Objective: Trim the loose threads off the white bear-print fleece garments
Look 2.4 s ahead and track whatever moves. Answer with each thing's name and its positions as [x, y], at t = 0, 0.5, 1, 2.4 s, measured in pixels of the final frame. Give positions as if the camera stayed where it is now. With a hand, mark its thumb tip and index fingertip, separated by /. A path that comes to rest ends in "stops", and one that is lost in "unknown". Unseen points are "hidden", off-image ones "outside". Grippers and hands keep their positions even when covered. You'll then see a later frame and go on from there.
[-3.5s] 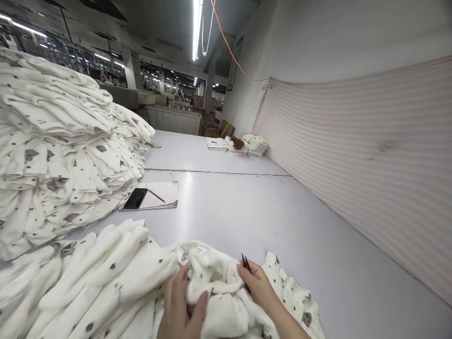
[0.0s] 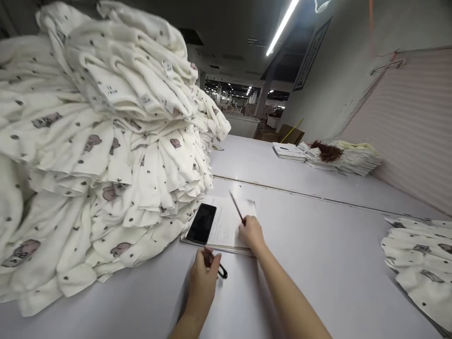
black thread snips: [216, 265] [224, 250] [226, 249] hidden
red pencil: [237, 208] [244, 215] [247, 212] hidden
bundle of white bear-print fleece garments: [120, 68] [120, 68] [120, 68] [85, 131]
left hand: [218, 252]/[215, 255] [227, 240]/[222, 243] [229, 243]/[218, 229] [39, 250]/[67, 221]
right hand: [236, 220]/[238, 217] [227, 222]/[227, 224] [229, 221]/[230, 219] [21, 56]/[49, 59]

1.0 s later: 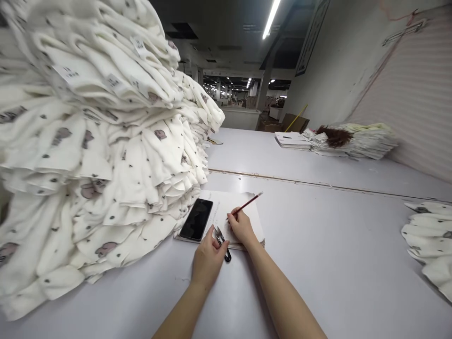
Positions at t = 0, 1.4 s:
bundle of white bear-print fleece garments: [99, 57] [74, 131]
left hand: [226, 238]/[214, 225] [29, 253]/[57, 223]
right hand: [227, 215]/[229, 213] outside/[15, 52]

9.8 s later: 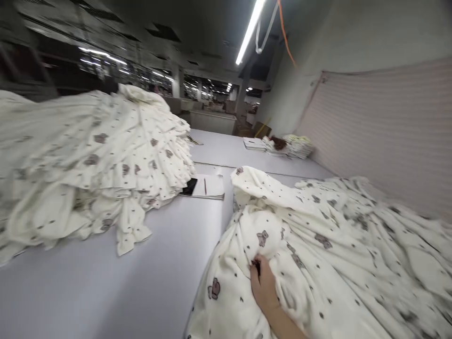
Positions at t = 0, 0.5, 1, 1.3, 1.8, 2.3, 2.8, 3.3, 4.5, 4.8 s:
black thread snips: [257, 267] outside outside hidden hidden hidden hidden hidden hidden hidden
bundle of white bear-print fleece garments: [297, 264] outside outside outside outside hidden hidden hidden hidden hidden
right hand: [254, 265]/[253, 261] outside outside unknown

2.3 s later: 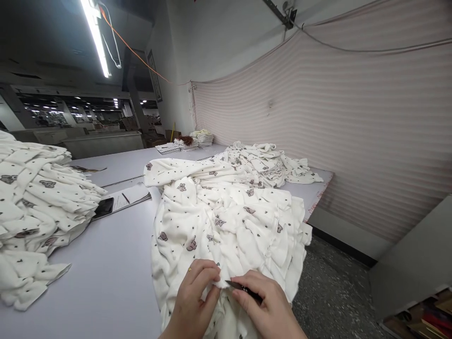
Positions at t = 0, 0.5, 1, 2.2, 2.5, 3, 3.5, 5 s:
black thread snips: [244, 290] [242, 264] [245, 280] [243, 286] [244, 285] [252, 261] [239, 289] [241, 273]
left hand: [210, 283]/[219, 286] [223, 272]/[223, 274] [230, 281]/[229, 282] [228, 278]/[229, 279] [233, 282]/[232, 283] [212, 273]/[212, 270] [190, 233]/[187, 248] [191, 285]/[194, 290]
right hand: [235, 292]/[227, 284] [238, 267]/[235, 268] [235, 272]/[232, 275] [231, 285]/[228, 282] [232, 282]/[230, 287] [248, 261]/[246, 269] [231, 288]/[231, 284] [233, 268]/[232, 260]

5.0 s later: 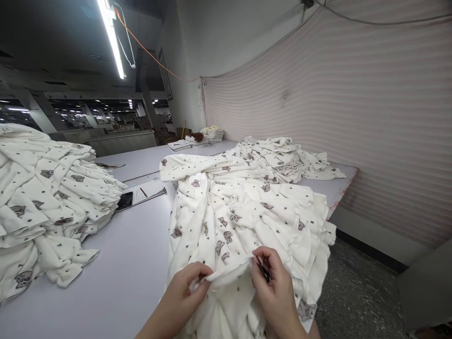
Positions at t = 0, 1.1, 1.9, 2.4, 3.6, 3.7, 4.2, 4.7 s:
black thread snips: [263, 269] [254, 287] [261, 276] [260, 276] [303, 261] [303, 263] [277, 300] [284, 278]
bundle of white bear-print fleece garments: [244, 240] [242, 231] [245, 232] [244, 232] [251, 236] [252, 234] [249, 237] [247, 236]
left hand: [212, 278]/[215, 283] [231, 262]/[234, 273] [236, 263]/[236, 273] [234, 282]/[240, 279] unknown
right hand: [254, 263]/[252, 256] [246, 281]/[238, 269] [250, 274]/[245, 264] [252, 272]/[246, 250] [296, 256]/[292, 250] [298, 260]/[296, 251] [262, 294]/[258, 296] [275, 274]/[275, 280]

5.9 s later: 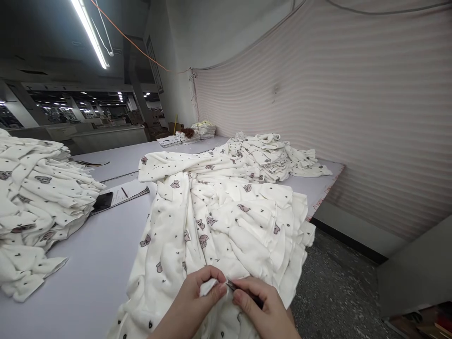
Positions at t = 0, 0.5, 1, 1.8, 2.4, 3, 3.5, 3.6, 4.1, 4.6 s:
black thread snips: [246, 294] [283, 270] [275, 276] [269, 282] [263, 266] [253, 254] [261, 261] [261, 261] [280, 237] [270, 234]
bundle of white bear-print fleece garments: [219, 240] [224, 238] [223, 236] [225, 235] [226, 234] [223, 230] [227, 226] [228, 226] [233, 224] [232, 215]
left hand: [225, 281]/[223, 285] [203, 243]/[202, 249] [249, 270]/[252, 270] [236, 276]/[247, 278] [239, 257]/[239, 257] [245, 261]/[249, 258] [251, 250]/[251, 259] [254, 251]/[253, 261] [185, 197]/[187, 210] [252, 230]/[254, 220]
right hand: [235, 287]/[228, 284] [272, 269]/[267, 261] [269, 274]/[264, 267] [261, 277]/[252, 279] [249, 263]/[245, 256] [249, 253]/[245, 262] [253, 258]/[248, 259] [251, 258]/[246, 258] [272, 231]/[265, 229] [263, 236]/[254, 228]

